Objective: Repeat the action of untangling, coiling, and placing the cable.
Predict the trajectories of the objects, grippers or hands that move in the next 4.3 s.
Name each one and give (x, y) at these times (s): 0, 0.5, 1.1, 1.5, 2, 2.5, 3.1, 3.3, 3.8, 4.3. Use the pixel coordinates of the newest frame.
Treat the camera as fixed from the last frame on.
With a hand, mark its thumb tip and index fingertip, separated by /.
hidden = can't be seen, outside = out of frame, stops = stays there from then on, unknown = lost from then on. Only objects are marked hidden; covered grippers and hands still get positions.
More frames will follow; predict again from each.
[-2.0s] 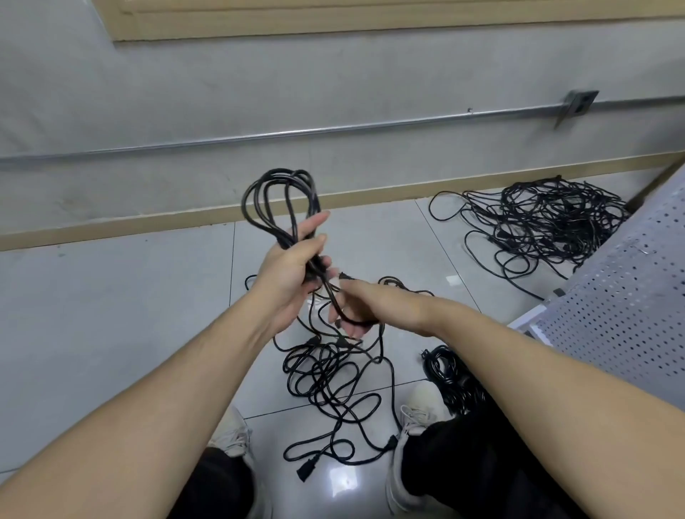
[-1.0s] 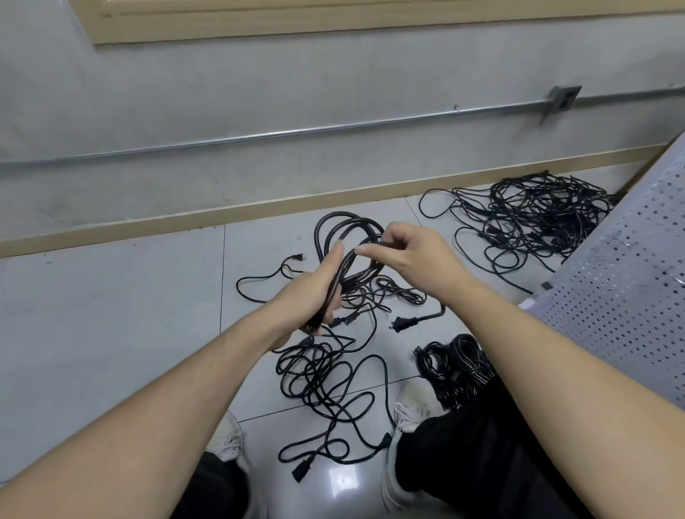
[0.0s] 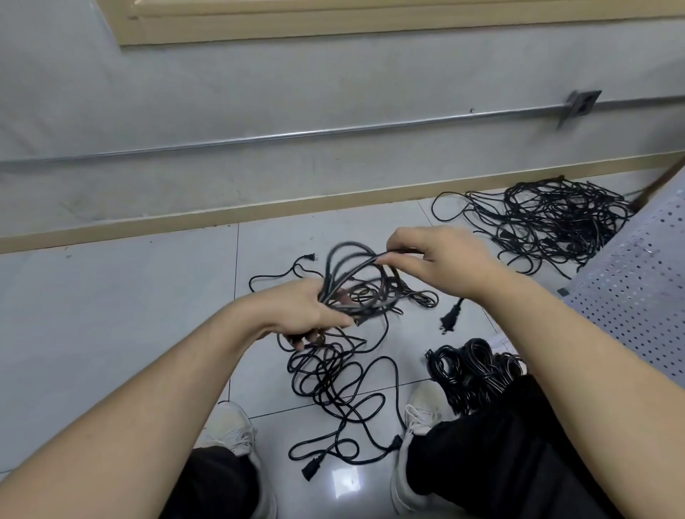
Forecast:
black power cord: (342, 291) (380, 277) (311, 247) (330, 306) (392, 318) (340, 252) (370, 300) (386, 314) (379, 255) (344, 242)
left hand: (351, 320)/(345, 313) (375, 299)/(363, 293) (298, 271)/(300, 248) (313, 320)/(331, 309) (390, 342)/(371, 329) (316, 241)/(323, 249) (353, 264)/(337, 295) (365, 263)/(347, 309) (383, 262)/(359, 251) (343, 240)/(346, 254)
right hand: (380, 255)/(390, 254) (384, 255)/(385, 258) (346, 299)/(361, 314) (332, 327)/(334, 321) (371, 286)/(378, 281) (370, 309)/(380, 320) (360, 255)/(360, 266) (376, 259)/(381, 264) (383, 272)/(402, 295) (382, 258)/(387, 243)

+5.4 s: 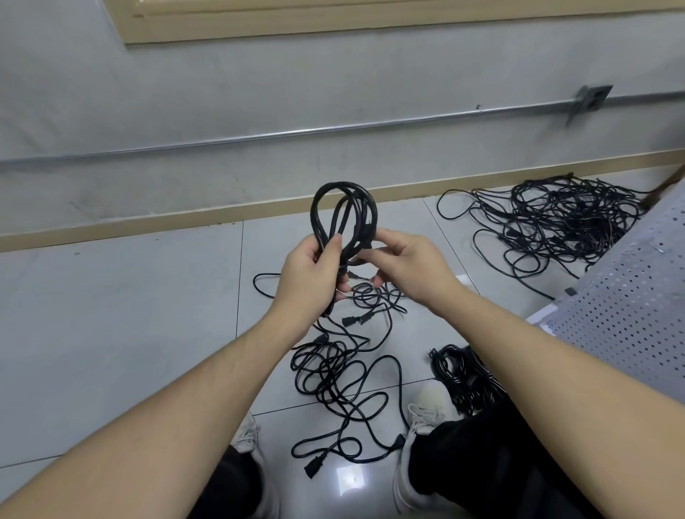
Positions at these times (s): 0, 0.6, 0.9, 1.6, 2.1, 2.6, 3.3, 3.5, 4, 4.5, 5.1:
black power cord: (342, 235) (353, 248) (364, 257) (356, 270) (357, 281) (377, 308) (431, 307) (444, 305) (497, 362) (490, 374) (464, 368)
left hand: (335, 235)/(345, 248) (346, 248)/(344, 258) (350, 255)/(344, 250) (365, 259)/(374, 265) (382, 263)/(384, 272) (388, 281)/(372, 308) (437, 273)/(451, 302) (446, 272)/(464, 305) (500, 337)/(506, 353) (490, 343)/(483, 360) (447, 343)/(449, 349)
right hand: (361, 251)/(350, 232) (359, 276)/(347, 255) (358, 238)/(357, 255) (379, 213)/(392, 228) (383, 223)/(383, 217) (361, 257)/(352, 264) (409, 257)/(447, 274) (460, 256)/(460, 275) (526, 325)/(516, 336) (534, 354)/(527, 353) (489, 339)/(485, 343)

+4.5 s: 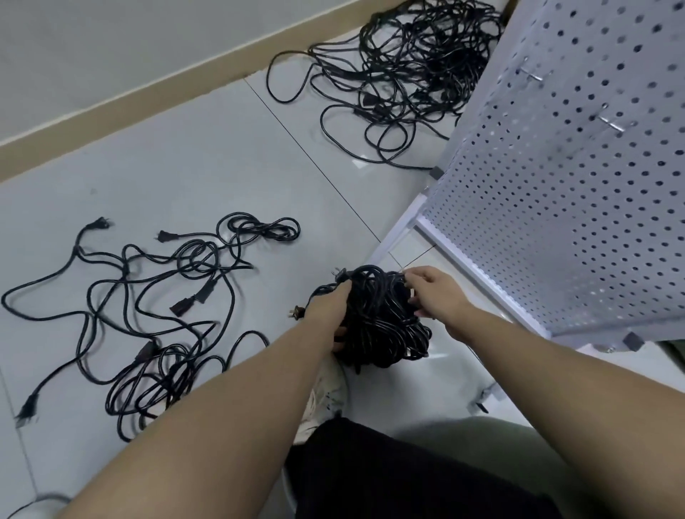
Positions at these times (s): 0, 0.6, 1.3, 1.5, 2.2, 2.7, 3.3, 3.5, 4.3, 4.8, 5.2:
black power cord: (370, 305) (330, 326) (313, 320) stops
black power cord: (197, 261) (197, 261) (197, 261) (197, 261) (176, 336) (54, 264) (7, 316) outside outside outside outside
left hand: (353, 282)/(351, 304) (280, 326)/(287, 333) (191, 374)/(195, 364) (194, 373)/(193, 359) (124, 372)/(132, 388) outside outside outside unknown
right hand: (407, 275)/(400, 276) (335, 299)/(332, 305) (249, 351)/(227, 346) (239, 344)/(217, 305) (109, 381)/(148, 363) outside unknown

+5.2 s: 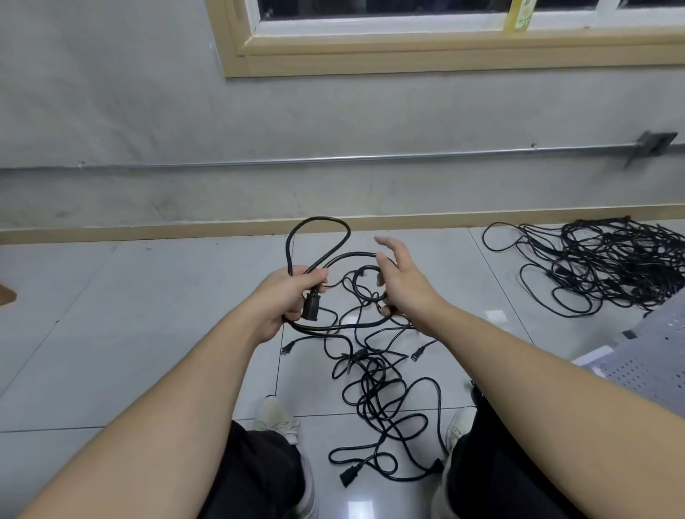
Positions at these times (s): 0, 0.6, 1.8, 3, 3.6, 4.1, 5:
black power cord: (326, 278) (322, 283) (225, 340) (299, 280) (369, 288) (419, 286) (481, 259)
left hand: (326, 271)/(323, 280) (278, 267)/(281, 273) (177, 322)/(183, 323) (282, 275)/(258, 298) (370, 276)/(366, 287) (430, 295)/(428, 303) (470, 263)/(462, 294)
right hand: (382, 252)/(373, 243) (422, 254)/(414, 258) (292, 322)/(310, 336) (308, 297)/(327, 311) (379, 304)/(395, 313) (443, 277)/(452, 297) (527, 250)/(516, 263)

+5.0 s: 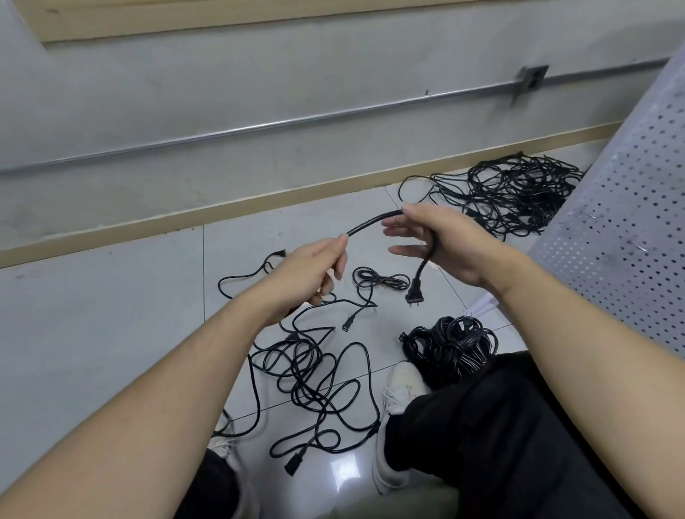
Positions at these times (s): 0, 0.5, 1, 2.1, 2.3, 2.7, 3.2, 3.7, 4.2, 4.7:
black power cord: (367, 224) (370, 268) (370, 273) (256, 254) (257, 253) (294, 241) (332, 256) (322, 240) (331, 246) (347, 249)
left hand: (344, 233)/(340, 269) (364, 252)/(351, 286) (368, 262)/(385, 295) (239, 210)/(255, 211) (235, 209)/(251, 208) (288, 222)/(302, 224) (348, 277)/(338, 283) (314, 249)/(308, 267) (341, 255)/(333, 276) (368, 273)/(363, 261)
right hand: (398, 209)/(394, 223) (391, 192)/(382, 208) (387, 198)/(381, 212) (315, 296)/(338, 300) (326, 263)/(331, 271) (334, 219)/(347, 235) (332, 222)/(361, 234) (345, 240)/(349, 255) (355, 195)/(366, 206) (366, 188)/(387, 200)

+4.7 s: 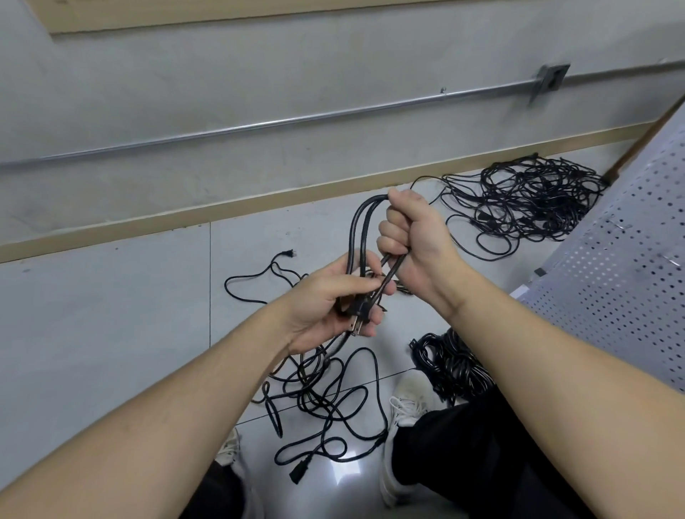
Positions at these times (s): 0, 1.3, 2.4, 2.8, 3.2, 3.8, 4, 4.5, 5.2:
black power cord: (366, 260) (246, 219) (292, 240) (341, 247) (341, 257) (354, 265) (354, 266) (285, 226) (260, 223)
left hand: (389, 288)/(384, 274) (270, 222)/(280, 207) (305, 214)/(319, 239) (355, 272)/(347, 284) (355, 275)/(341, 293) (373, 284)/(370, 299) (369, 290)/(391, 283) (310, 211)/(319, 207) (283, 224)/(293, 228)
right hand: (386, 195)/(409, 208) (320, 307)/(355, 314) (370, 207)/(357, 218) (366, 203)/(370, 218) (357, 207)/(365, 228) (371, 198)/(384, 221) (375, 197)/(382, 218) (339, 273)/(318, 287) (315, 288)/(318, 298)

